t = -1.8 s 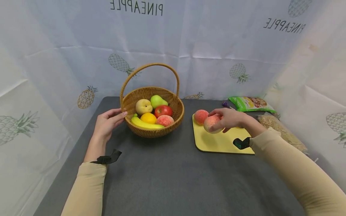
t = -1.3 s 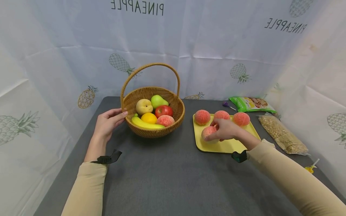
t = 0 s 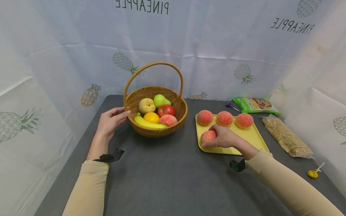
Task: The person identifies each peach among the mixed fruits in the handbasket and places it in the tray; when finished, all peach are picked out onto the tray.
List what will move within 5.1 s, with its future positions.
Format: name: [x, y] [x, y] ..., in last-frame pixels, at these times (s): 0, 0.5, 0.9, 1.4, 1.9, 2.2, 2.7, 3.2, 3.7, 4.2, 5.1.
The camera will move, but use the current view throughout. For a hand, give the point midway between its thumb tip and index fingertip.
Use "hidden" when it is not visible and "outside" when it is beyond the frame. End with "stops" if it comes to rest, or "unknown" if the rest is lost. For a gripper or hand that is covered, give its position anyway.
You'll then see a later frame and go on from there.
right hand: [207, 140] [210, 140] [212, 126] [194, 108] [180, 105] [173, 105] [166, 107] [166, 114] [166, 118] stops

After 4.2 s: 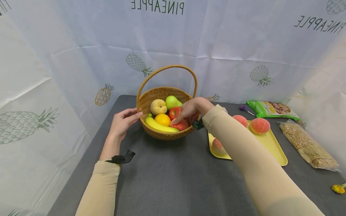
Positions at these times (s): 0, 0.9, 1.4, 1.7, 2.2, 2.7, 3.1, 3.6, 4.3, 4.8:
red-pink speckled peach: [180, 125] [179, 122] [176, 116] [179, 112] [189, 108] [191, 109] [194, 107] [205, 108] [226, 117] [237, 121]
right hand: [177, 123] [178, 123] [174, 115] [176, 107] [184, 102] [186, 106] [190, 105] [204, 106] [225, 114] [238, 119]

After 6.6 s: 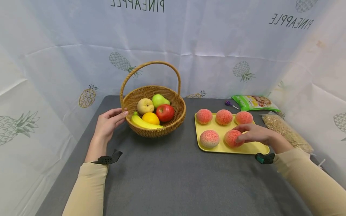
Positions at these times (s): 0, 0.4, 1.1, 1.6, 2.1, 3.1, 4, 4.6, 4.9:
right hand: [236, 137] [236, 136] [222, 117] [194, 107] [174, 100] [148, 93] [144, 101] [141, 104] [141, 101]

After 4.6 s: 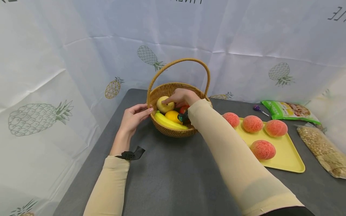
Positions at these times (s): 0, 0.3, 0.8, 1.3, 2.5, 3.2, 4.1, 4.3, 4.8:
yellow peach with pink blush: [165, 104] [164, 104] [163, 105] [166, 102] [210, 101] [238, 107] [270, 123] [281, 128] [296, 141]
right hand: [165, 101] [165, 98] [162, 100] [166, 98] [210, 100] [234, 102] [271, 120] [281, 126] [297, 139]

